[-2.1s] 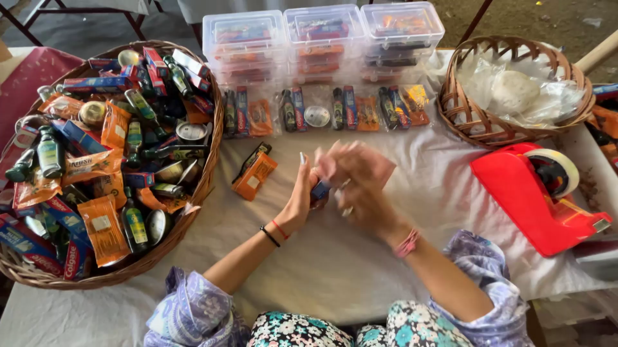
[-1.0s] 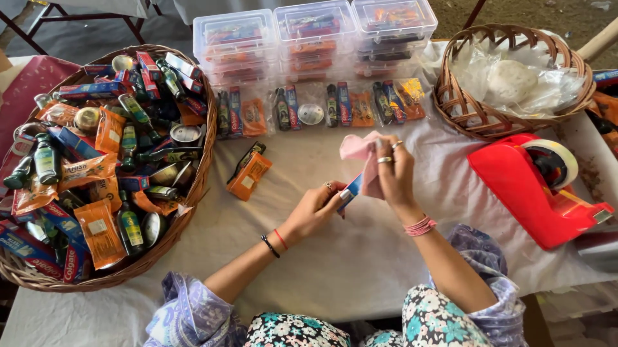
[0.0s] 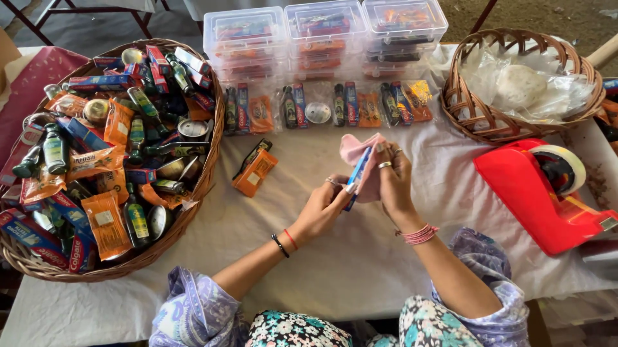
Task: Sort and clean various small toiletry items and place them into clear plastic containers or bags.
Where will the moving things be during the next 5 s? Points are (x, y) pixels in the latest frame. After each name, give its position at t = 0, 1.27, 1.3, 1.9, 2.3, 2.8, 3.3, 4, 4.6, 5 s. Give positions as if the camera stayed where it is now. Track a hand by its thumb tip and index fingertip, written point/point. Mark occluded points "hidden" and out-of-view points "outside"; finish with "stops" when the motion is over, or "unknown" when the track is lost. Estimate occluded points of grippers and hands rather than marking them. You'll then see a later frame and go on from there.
red and blue toothpaste box: (357, 175) (361, 160) (349, 155) (376, 181) (341, 153) (340, 161) (347, 162) (357, 161) (359, 162) (345, 171)
pink cloth: (364, 162) (351, 160) (347, 167) (377, 150) (348, 172) (370, 173) (372, 167) (328, 166) (329, 165) (363, 148)
left hand: (350, 186)/(348, 197) (351, 193)/(353, 193) (347, 188)/(351, 187) (363, 207)/(362, 212) (351, 187)/(350, 196) (305, 156)/(318, 155) (331, 168)/(337, 169) (333, 183)/(333, 169) (338, 188)/(320, 148) (337, 182)/(338, 159)
right hand: (379, 149)/(371, 150) (376, 161)/(361, 156) (367, 167)/(355, 158) (397, 141)/(376, 143) (361, 161)/(343, 152) (366, 151)/(352, 149) (383, 144)/(366, 148) (342, 176)/(329, 154) (335, 187)/(327, 170) (371, 155)/(367, 144)

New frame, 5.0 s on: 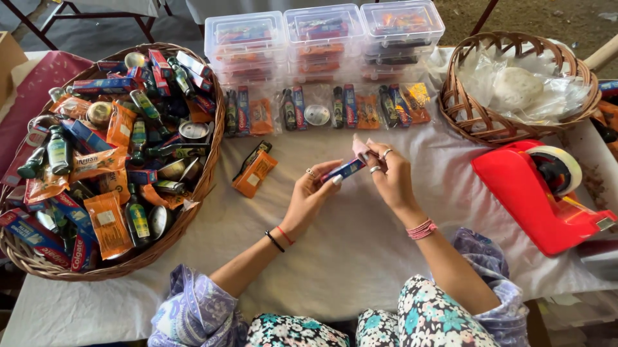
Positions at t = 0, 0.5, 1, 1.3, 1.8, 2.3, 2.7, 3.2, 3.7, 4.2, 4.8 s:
red and blue toothpaste box: (344, 171) (328, 176) (371, 167) (404, 167) (415, 161) stops
pink cloth: (362, 149) (336, 158) (394, 160) (429, 149) (380, 188) (330, 177) (335, 163) (331, 161) (367, 149) (351, 192) (346, 178)
orange soap packet: (255, 173) (255, 173) (255, 173) (250, 171) (282, 173) (316, 176) (316, 174) (322, 173) (328, 171) (331, 177) (334, 185)
left hand: (337, 182)/(337, 160) (332, 183)/(312, 147) (315, 172)/(317, 152) (272, 168)/(268, 156) (297, 178)/(301, 160) (314, 160)/(331, 154) (284, 153)/(333, 157) (290, 154)/(336, 164) (326, 175)/(336, 161) (347, 190)/(354, 180) (332, 179)/(332, 158)
right hand: (370, 156)/(367, 145) (346, 170)/(340, 156) (399, 142)/(394, 144) (441, 129)/(443, 131) (378, 152)/(380, 149) (341, 183)/(330, 164) (333, 201)/(323, 178) (333, 201)/(320, 182) (365, 168)/(362, 162) (351, 170)/(350, 161) (356, 167)/(349, 154)

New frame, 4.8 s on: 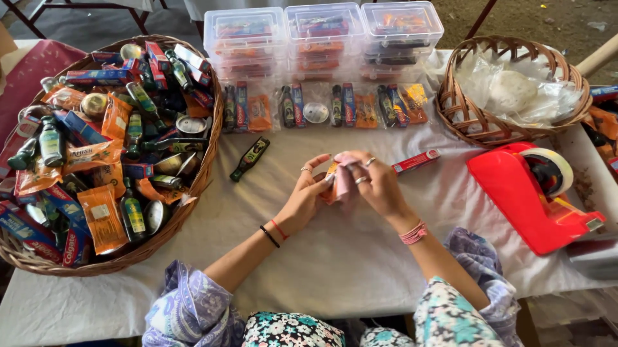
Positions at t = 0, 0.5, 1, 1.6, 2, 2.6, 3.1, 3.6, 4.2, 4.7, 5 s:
pink cloth: (344, 178) (331, 157) (339, 156) (337, 173) (358, 164) (389, 144) (378, 150) (346, 148) (346, 145) (325, 177) (352, 167)
orange soap packet: (331, 185) (324, 186) (315, 186) (329, 197) (341, 183) (379, 167) (386, 161) (394, 155) stops
small dark green bottle: (250, 158) (250, 158) (250, 158) (250, 158) (250, 158) (268, 150) (307, 162) (328, 175) (328, 172) (330, 158) (332, 165)
left hand: (329, 179)/(329, 158) (298, 155)/(339, 163) (298, 159)/(338, 165) (322, 174)/(338, 171) (344, 188)/(340, 169) (270, 152)/(264, 124) (302, 154)/(286, 149) (314, 173)/(328, 164) (319, 179)/(328, 161) (308, 163)/(324, 161) (322, 174)/(330, 159)
right hand: (353, 167)/(346, 154) (326, 193)/(315, 162) (337, 188)/(322, 158) (344, 176)/(342, 152) (357, 164)/(358, 160) (387, 151)/(394, 135) (384, 152)/(383, 145) (353, 172)/(342, 149) (359, 172)/(343, 143) (338, 195)/(323, 191) (372, 170)/(362, 173)

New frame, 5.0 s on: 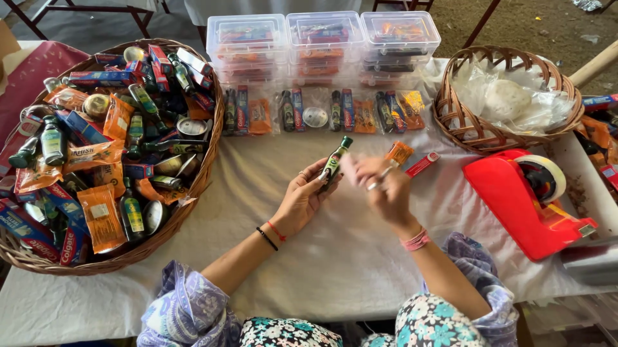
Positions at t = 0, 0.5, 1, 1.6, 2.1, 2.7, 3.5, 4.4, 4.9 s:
pink cloth: (352, 169) (373, 165) (369, 166) (350, 175) (346, 164) (360, 177) (364, 169) (357, 170) (357, 189)
small dark green bottle: (333, 165) (363, 189) (363, 180) (335, 161) (329, 182) (339, 180) (355, 177) (338, 154) (317, 169)
left hand: (322, 175)/(330, 160) (357, 212)/(357, 189) (356, 209)/(361, 194) (337, 187)/(337, 201) (324, 185)/(330, 200) (323, 190)/(324, 203) (344, 196)/(355, 210) (338, 187)/(342, 209) (335, 196)/(342, 184)
right hand: (372, 172)/(362, 175) (379, 156)/(373, 156) (385, 153)/(368, 168) (351, 179)/(349, 157) (342, 188)/(331, 168) (367, 165)/(363, 159) (366, 168)/(356, 163) (353, 184)/(346, 175) (385, 167)/(371, 163)

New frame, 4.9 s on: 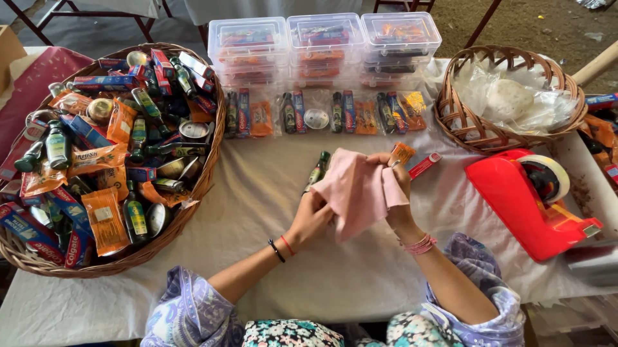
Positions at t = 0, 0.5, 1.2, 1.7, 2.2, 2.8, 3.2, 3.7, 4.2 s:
red and blue toothpaste box: (423, 167) (423, 167) (423, 167) (390, 182) (362, 194) (360, 184) stops
pink cloth: (357, 191) (343, 194) (337, 206) (400, 173) (369, 185) (413, 158) stops
orange soap packet: (401, 155) (401, 155) (401, 155) (388, 166) (341, 188) (343, 178) stops
small dark green bottle: (318, 172) (322, 175) (325, 170) (321, 186) (320, 174) (328, 173) stops
clear plastic bag: hidden hidden hidden hidden hidden hidden hidden (553, 112) (561, 98)
left hand: (336, 198)/(342, 186) (325, 186)/(322, 167) (320, 176)/(320, 160) (322, 181)/(314, 155) (347, 205)/(341, 168) (355, 221)/(364, 191) (355, 217)/(361, 189) stops
right hand: (385, 169)/(371, 165) (353, 206)/(343, 178) (346, 203)/(336, 193) (411, 165)/(413, 150) (367, 164)/(362, 155) (423, 145)/(437, 120) (589, 106)/(586, 99) (577, 107)/(571, 98) (590, 87)/(586, 81)

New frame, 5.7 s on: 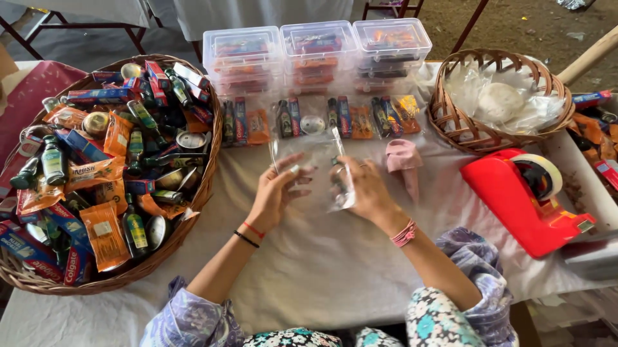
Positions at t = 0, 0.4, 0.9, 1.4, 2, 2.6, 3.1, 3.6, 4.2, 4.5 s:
red and blue toothpaste box: (354, 187) (354, 187) (354, 187) (354, 187) (354, 187) (354, 187) (392, 178) (389, 160) (381, 134) (388, 120)
small dark green bottle: (340, 178) (355, 168) (390, 132) (346, 167) (339, 169) (317, 196) stops
clear plastic bag: (311, 172) (329, 197) (329, 199) (332, 207) (331, 198) (335, 201) (335, 188) (340, 189) stops
left hand: (293, 168)/(298, 153) (312, 180)/(327, 180) (317, 183)/(325, 185) (322, 189)/(332, 182) (324, 191)/(331, 185) (317, 185)/(328, 185) (314, 181)/(327, 177) (322, 189)/(331, 180) stops
right hand: (333, 192)/(333, 175) (351, 178)/(358, 148) (386, 141)/(405, 128) (350, 168)/(363, 135) (346, 167)/(360, 145) (338, 174)/(337, 168) (374, 169)/(375, 156) (382, 161)/(387, 149) (411, 128)/(410, 126) (416, 124)/(411, 126)

